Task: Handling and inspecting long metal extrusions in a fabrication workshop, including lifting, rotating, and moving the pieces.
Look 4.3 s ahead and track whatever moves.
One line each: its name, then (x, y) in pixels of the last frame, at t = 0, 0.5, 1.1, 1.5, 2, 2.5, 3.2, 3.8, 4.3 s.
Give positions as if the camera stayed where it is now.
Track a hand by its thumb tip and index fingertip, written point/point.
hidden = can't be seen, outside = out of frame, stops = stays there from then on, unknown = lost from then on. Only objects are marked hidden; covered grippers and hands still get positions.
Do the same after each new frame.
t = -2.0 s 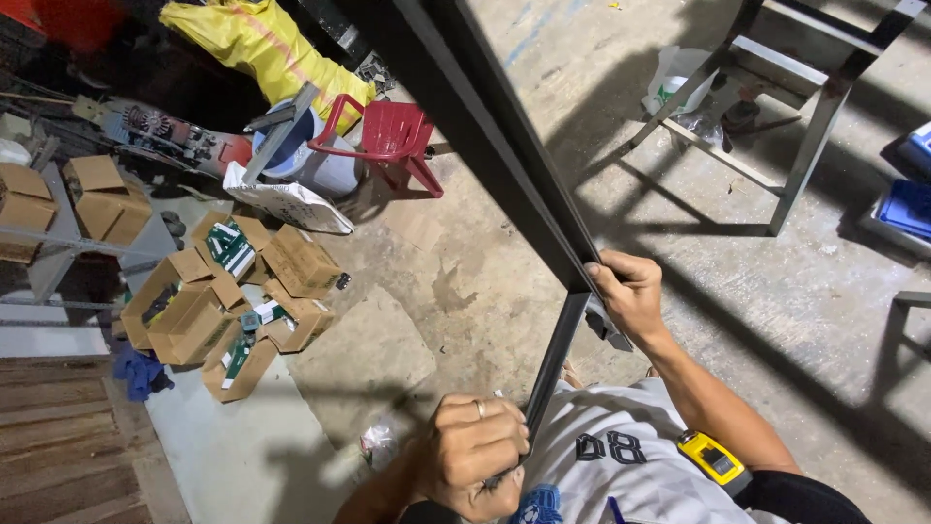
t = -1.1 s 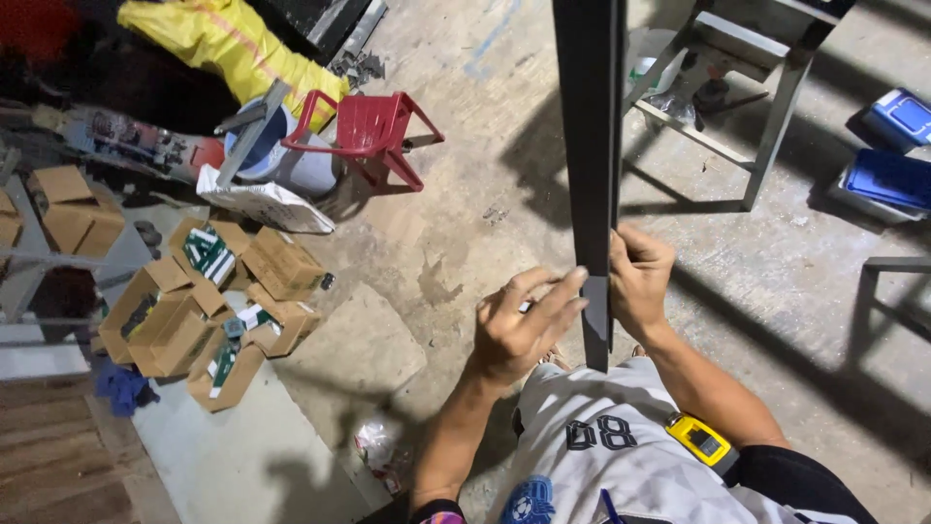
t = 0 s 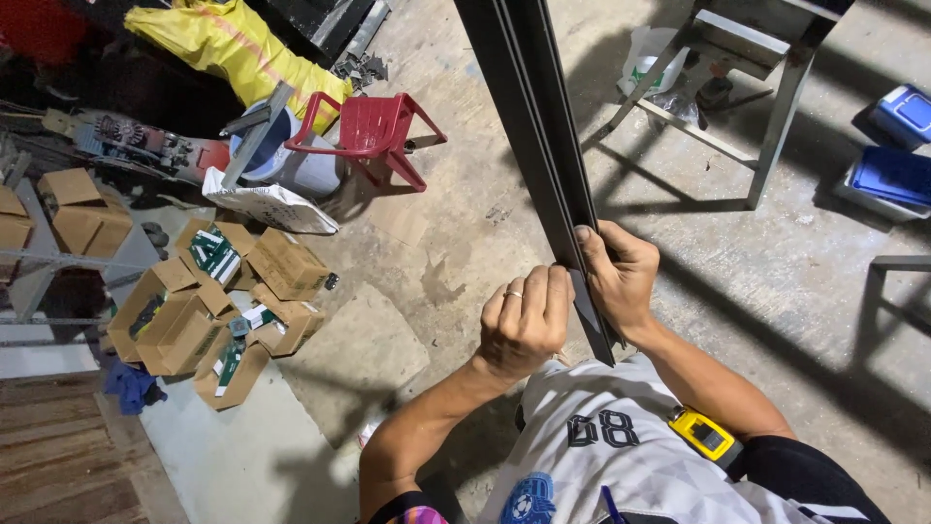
long dark grey metal extrusion: (548, 167) (535, 166) (566, 167) (559, 167) (545, 170) (513, 179) (458, 195) (437, 95) outside
strip of protective film: hidden hidden hidden hidden (557, 294) (477, 321) (431, 312) (430, 176) (470, 34)
left hand: (558, 266)/(554, 270) (553, 274)/(551, 279) (565, 268)/(562, 256) (566, 268)/(564, 266) (556, 272)/(550, 271) (515, 314)/(493, 299) (455, 311)/(468, 297) (443, 176)/(459, 160) (482, 32)/(496, 22)
right hand: (583, 227)/(572, 232) (578, 232)/(569, 234) (590, 224)/(576, 227) (584, 222)/(573, 228) (576, 228)/(566, 234) (538, 241)/(525, 248) (482, 249)/(469, 255) (477, 154)/(468, 166) (509, 42)/(501, 57)

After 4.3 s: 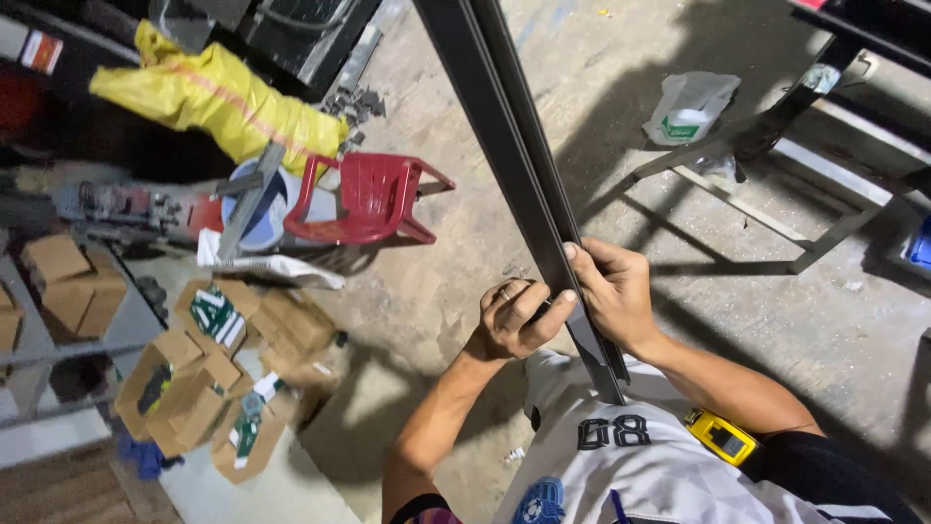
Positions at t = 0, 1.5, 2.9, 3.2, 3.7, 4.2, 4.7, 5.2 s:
long dark grey metal extrusion: (521, 175) outside outside outside outside outside outside outside
strip of protective film: (541, 307) hidden hidden hidden outside outside outside outside
left hand: (557, 305)/(575, 295) outside outside outside outside outside outside outside
right hand: (571, 248)/(559, 261) outside outside outside outside outside outside outside

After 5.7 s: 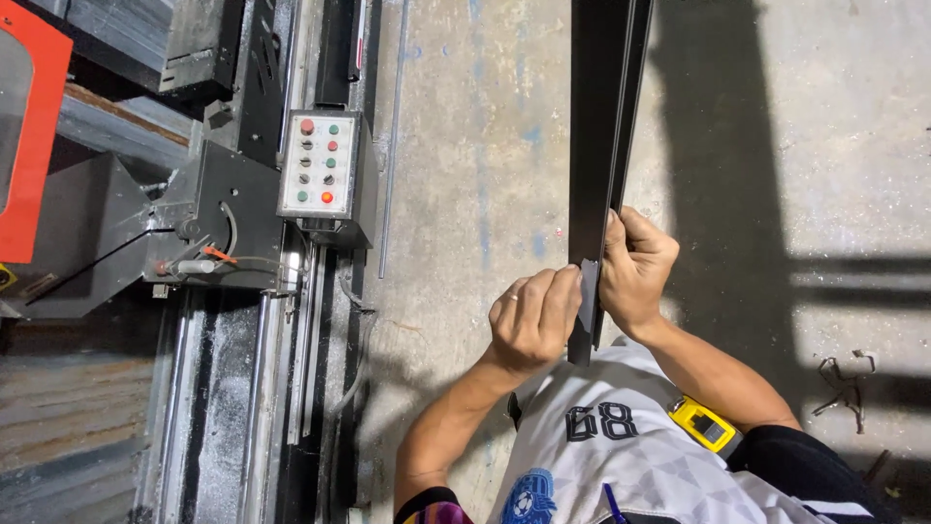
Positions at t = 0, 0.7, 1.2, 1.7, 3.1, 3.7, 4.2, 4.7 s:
long dark grey metal extrusion: (598, 163) (638, 158) (682, 157) (592, 158) outside outside outside outside
strip of protective film: (553, 359) (542, 327) (446, 315) hidden (454, 214) (434, 26) hidden hidden
left hand: (573, 271)/(574, 268) (501, 322)/(507, 328) (439, 334)/(440, 336) (441, 341)/(453, 347) (461, 203)/(465, 215) (432, 15)/(435, 16) unknown
right hand: (612, 211)/(594, 233) (642, 181)/(620, 215) (682, 177)/(655, 191) (574, 190)/(561, 180) outside outside outside outside

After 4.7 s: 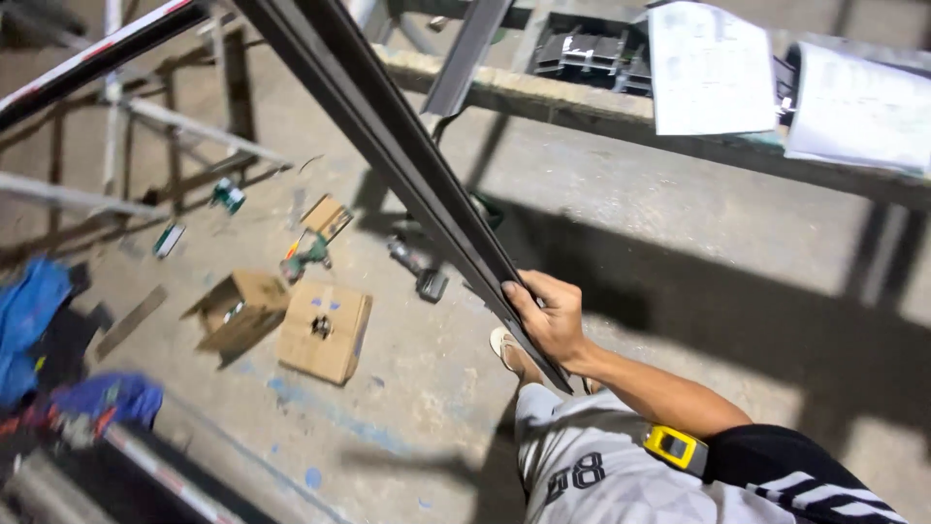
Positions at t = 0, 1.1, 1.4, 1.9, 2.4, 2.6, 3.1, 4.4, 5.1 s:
long dark grey metal extrusion: (407, 167) outside (882, 125) (702, 54) (477, 100) (439, 132) (401, 141) (384, 124) (379, 125)
yellow roll of tape: hidden (653, 210) (658, 108) (666, 101) (677, 92) stops
left hand: (428, 483)/(432, 471) (677, 195)/(681, 187) (667, 120)/(667, 85) (699, 11)/(736, 10) (502, 128)/(496, 107) (467, 143)/(449, 120) (439, 163)/(408, 133) (442, 157)/(420, 123) (436, 159)/(424, 129)
right hand: (510, 283)/(503, 284) (904, 255)/(889, 269) (881, 178)/(868, 179) (719, 124)/(697, 145) (566, 229)/(566, 222) (535, 251)/(533, 246) (509, 255)/(507, 255) (517, 247)/(506, 246) (512, 248)/(502, 247)

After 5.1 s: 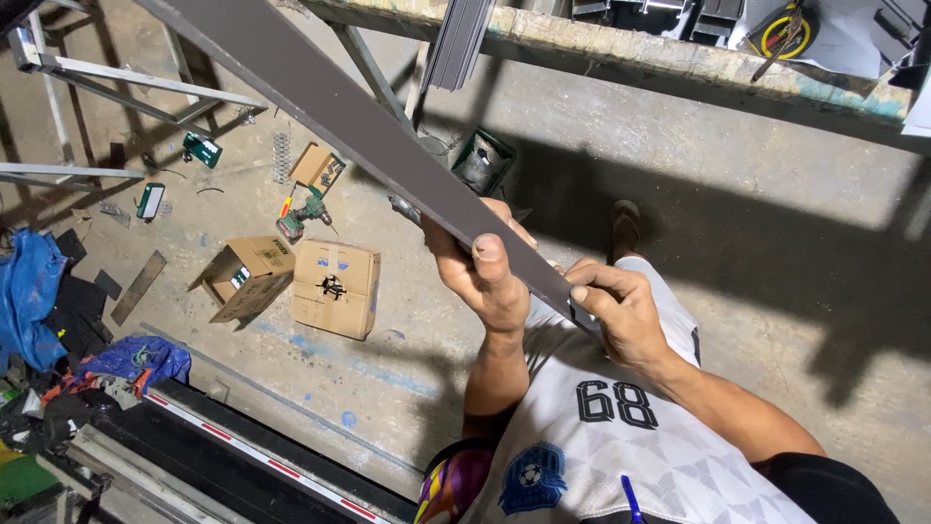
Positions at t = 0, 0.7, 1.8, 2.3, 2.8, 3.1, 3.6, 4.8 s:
long dark grey metal extrusion: (393, 157) (384, 159) (371, 161) (377, 159) (383, 160) (384, 163) (335, 231) (458, 368)
left hand: (486, 233)/(464, 183) (477, 237)/(472, 188) (464, 236)/(458, 188) (472, 233)/(466, 186) (478, 238)/(471, 193) (482, 243)/(472, 197) (430, 277)/(435, 224) (415, 497)/(380, 438)
right hand: (570, 294)/(556, 288) (568, 302)/(561, 294) (560, 298)/(552, 291) (566, 295)/(554, 289) (565, 301)/(556, 293) (570, 298)/(558, 293) (584, 293)/(580, 284) (535, 294)/(538, 294)

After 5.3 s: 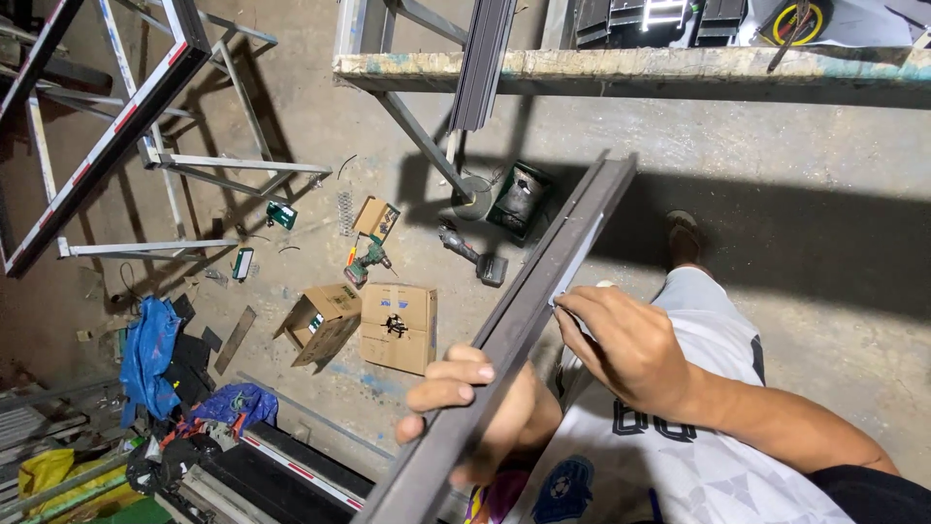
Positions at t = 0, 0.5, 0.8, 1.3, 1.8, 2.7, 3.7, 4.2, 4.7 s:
long dark grey metal extrusion: (487, 371) (513, 389) (499, 383) (490, 385) (505, 393) (498, 390) (490, 390) (506, 389) (480, 385)
left hand: (457, 480)/(417, 420) (510, 507)/(467, 455) (471, 496)/(438, 447) (465, 516)/(429, 455) (495, 513)/(457, 458) (483, 458)/(441, 451) (468, 490)/(436, 432) (489, 498)/(456, 441) (451, 466)/(425, 408)
right hand: (556, 318)/(562, 302) (559, 312)/(569, 311) (591, 299)/(596, 304) (552, 330)/(558, 313) (552, 317)/(558, 318) (558, 328)/(560, 316) (563, 326)/(571, 319) (562, 319)/(567, 317) (570, 317)/(574, 323)

